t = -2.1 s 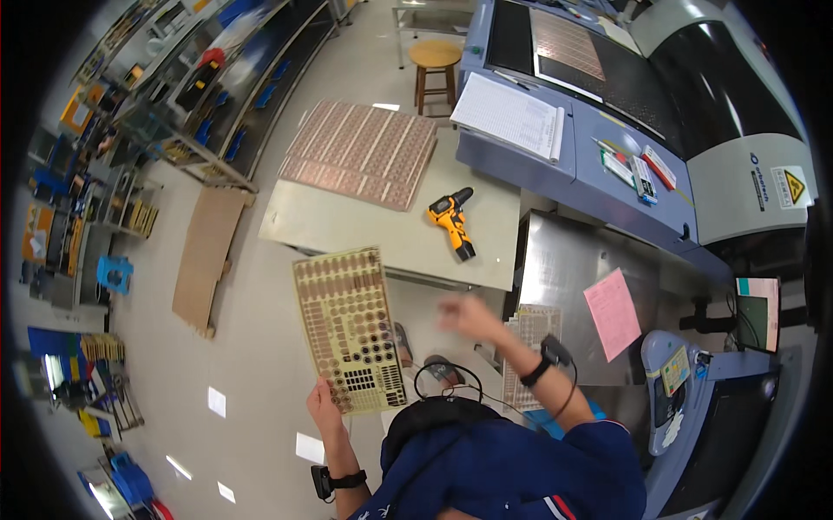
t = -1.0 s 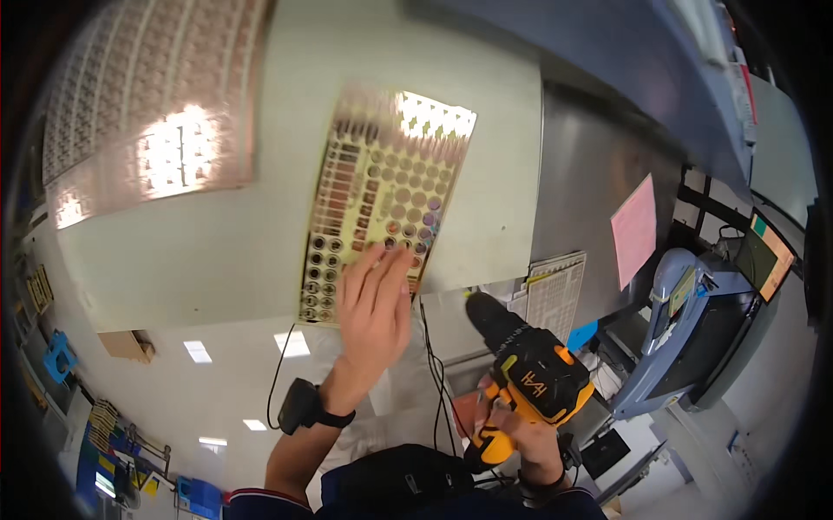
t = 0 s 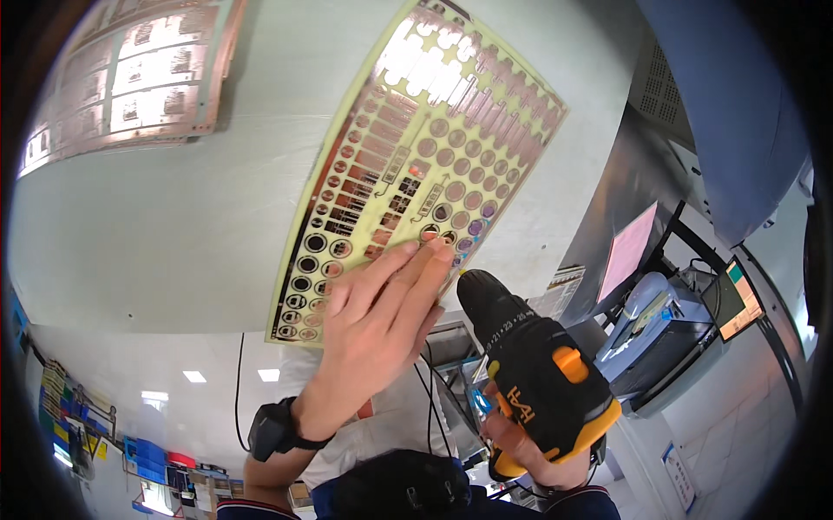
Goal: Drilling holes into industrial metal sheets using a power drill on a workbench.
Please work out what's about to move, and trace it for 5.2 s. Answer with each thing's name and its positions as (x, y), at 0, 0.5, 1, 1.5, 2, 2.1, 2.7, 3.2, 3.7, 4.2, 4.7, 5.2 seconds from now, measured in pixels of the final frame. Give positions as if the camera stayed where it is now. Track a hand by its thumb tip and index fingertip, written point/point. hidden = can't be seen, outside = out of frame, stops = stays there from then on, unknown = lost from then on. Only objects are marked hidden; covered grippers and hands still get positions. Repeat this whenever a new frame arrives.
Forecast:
black and orange cordless drill: (536, 381) (525, 386) (522, 386) (600, 397) (563, 365) (561, 372) (536, 366) (555, 376) (578, 350) (572, 341) (557, 346) (556, 364)
left hand: (429, 308)/(442, 252) (423, 304)/(450, 252) (427, 301)/(448, 251) (434, 308)/(447, 254) (427, 261)/(440, 234) (431, 258)/(440, 234) (439, 257)/(444, 234) (439, 260)/(446, 237) (441, 264)/(441, 245) (442, 258)/(448, 234) (436, 266)/(458, 235) (436, 257)/(455, 228)
right hand: (488, 430)/(496, 394) (493, 431)/(505, 393) (490, 426)/(496, 392) (550, 454)/(569, 396) (530, 425)/(538, 368) (523, 430)/(533, 376) (513, 418)/(531, 359) (526, 427)/(540, 379) (524, 424)/(553, 361) (536, 408)/(553, 354) (526, 413)/(553, 333) (526, 411)/(546, 354)

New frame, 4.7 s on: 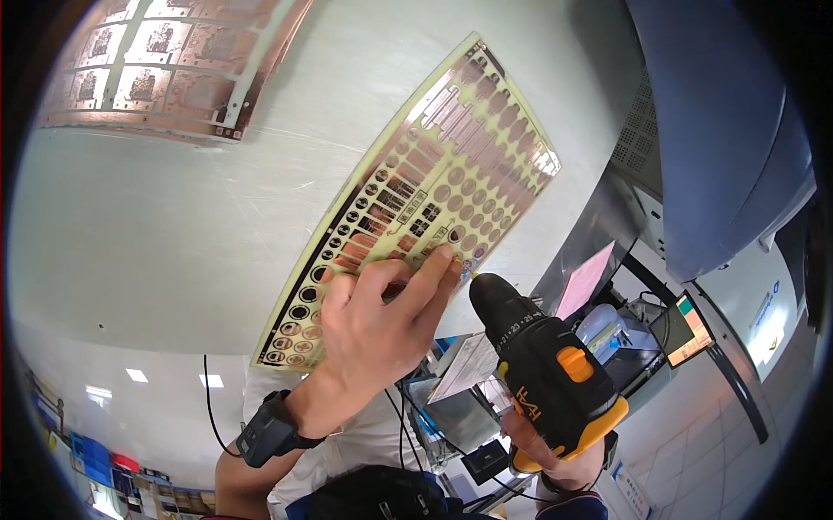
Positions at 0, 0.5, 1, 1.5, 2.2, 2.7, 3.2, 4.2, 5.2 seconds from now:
yellow-green circuit board with copper pads: (416, 212) (416, 212) (416, 212) (416, 212) (416, 212) (416, 212) (416, 212) (286, 194) (346, 313)
black and orange cordless drill: (547, 374) (546, 376) (573, 353) (578, 356) (580, 352) (575, 349) (610, 377) (561, 386) (539, 425)
left hand: (423, 295)/(450, 269) (425, 287)/(448, 262) (432, 286)/(442, 267) (437, 285)/(445, 269) (438, 285)/(444, 269) (434, 286)/(448, 266) (421, 284)/(446, 262) (174, 411)/(167, 387) (241, 389)/(251, 374)
right hand: (508, 432)/(532, 362) (508, 430)/(527, 381) (529, 409)/(545, 351) (540, 410)/(552, 355) (540, 405)/(550, 354) (531, 407)/(543, 357) (568, 423)/(584, 368) (532, 417)/(544, 381) (512, 465)/(512, 429)

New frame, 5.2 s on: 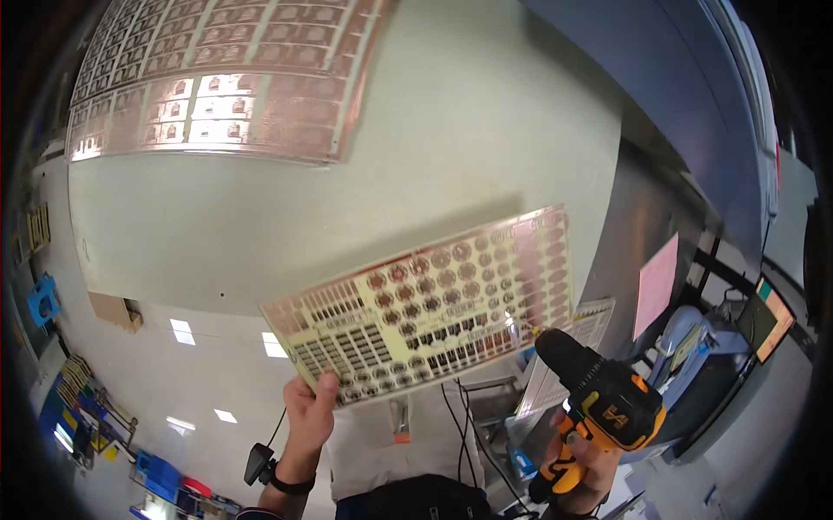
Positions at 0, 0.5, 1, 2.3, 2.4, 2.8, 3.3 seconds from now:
yellow-green circuit board with copper pads: (423, 309) (415, 309) (377, 286) stops
black and orange cordless drill: (603, 403) (614, 391) (548, 384) (553, 407) (560, 406) (581, 404) (551, 390)
left hand: (328, 374)/(339, 366) (334, 365)/(345, 362) (382, 300)/(372, 251) (396, 313)/(394, 298) (394, 312)/(392, 296) (368, 299)/(346, 276) (389, 294)/(386, 267)
right hand: (576, 446)/(578, 411) (590, 432)/(577, 409) (510, 436)/(521, 381) (518, 456)/(522, 407) (523, 457)/(527, 408) (528, 434)/(512, 435) (508, 455)/(505, 406)

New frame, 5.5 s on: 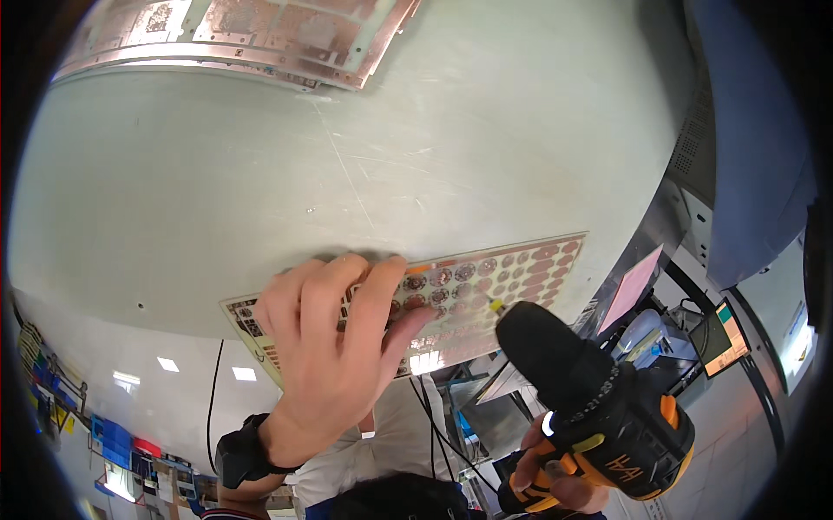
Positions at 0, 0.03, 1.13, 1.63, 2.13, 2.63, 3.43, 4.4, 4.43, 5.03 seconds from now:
yellow-green circuit board with copper pads: (410, 312) (410, 314) (420, 437) (397, 421) (446, 474) (542, 341) (527, 316) (461, 305) (458, 306) (443, 315)
black and orange cordless drill: (601, 416) (608, 417) (656, 434) (650, 432) (651, 425) (642, 436) (615, 410) (585, 407) (584, 408) (590, 411)
left hand: (412, 319)/(394, 270) (409, 318)/(391, 268) outside outside outside (466, 334)/(462, 318) (466, 344)/(500, 306) (460, 292)/(461, 244) (460, 292)/(461, 244) (461, 291)/(472, 242)
right hand: (540, 480)/(526, 445) (551, 478)/(539, 439) (649, 460)/(646, 411) (644, 457)/(636, 414) (641, 455)/(640, 405) (636, 457)/(634, 409) (587, 463)/(577, 419) (551, 462)/(523, 418) (546, 464)/(521, 418) (527, 475)/(527, 419)

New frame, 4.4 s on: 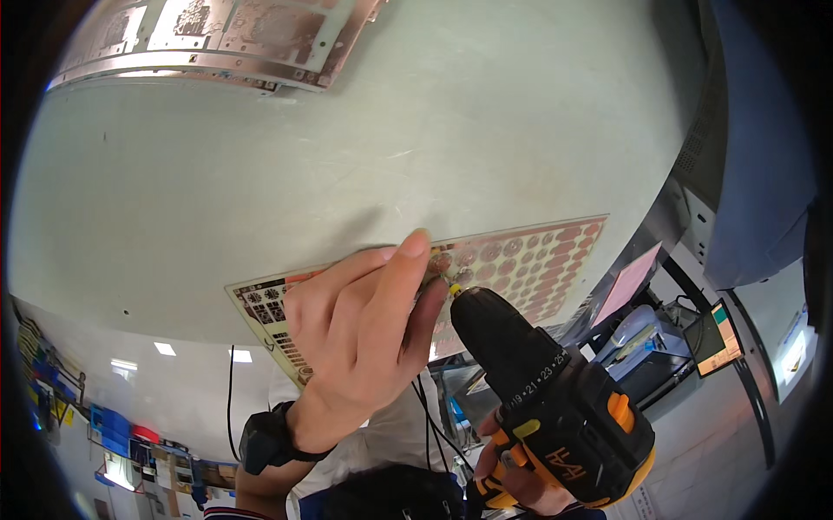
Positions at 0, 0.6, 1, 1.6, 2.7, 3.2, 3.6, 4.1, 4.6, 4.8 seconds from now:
yellow-green circuit board with copper pads: (423, 298) (406, 306) (401, 309) (392, 314) (428, 292) (431, 292) (420, 295) (409, 302) stops
black and orange cordless drill: (560, 409) (567, 412) (576, 413) (578, 410) (605, 405) (589, 414) (590, 411) (587, 418) (585, 413) (591, 408)
left hand: (430, 283)/(421, 235) (429, 282)/(434, 232) (438, 282)/(438, 237) (428, 274)/(430, 221) (450, 300)/(391, 208) (454, 281)/(403, 215) (450, 280)/(411, 222) (458, 285)/(431, 221) (461, 285)/(441, 234) (461, 282)/(441, 230)
right hand: (516, 465)/(495, 415) (497, 474)/(503, 416) (499, 469)/(519, 419) (502, 458)/(521, 410) (554, 469)/(543, 424) (551, 457)/(559, 413) (546, 461)/(558, 415) (536, 460)/(551, 415) (529, 460)/(544, 418) (529, 458)/(543, 417)

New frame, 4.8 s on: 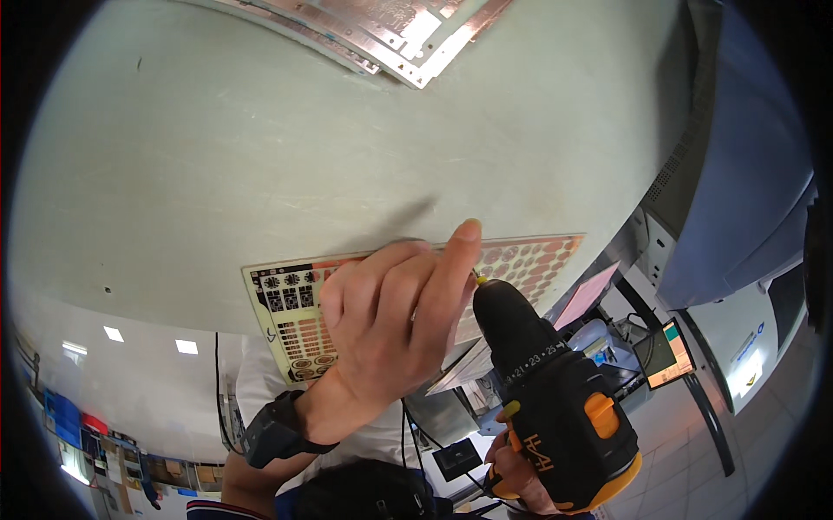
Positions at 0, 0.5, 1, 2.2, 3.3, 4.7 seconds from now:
yellow-green circuit board with copper pads: (416, 299) (434, 288) (454, 280) (447, 284) (424, 298) (456, 283)
black and orange cordless drill: (560, 403) (594, 394) (567, 402) (563, 408) (553, 408) (572, 403)
left hand: (456, 281)/(464, 229) (452, 290)/(445, 220) (478, 280)/(465, 216) (458, 283)/(470, 214) (479, 270)/(489, 221) (461, 281)/(466, 191)
right hand: (505, 450)/(514, 412) (546, 447)/(545, 405) (539, 439)/(542, 402) (528, 446)/(532, 411) (499, 456)/(500, 445) (538, 438)/(548, 403)

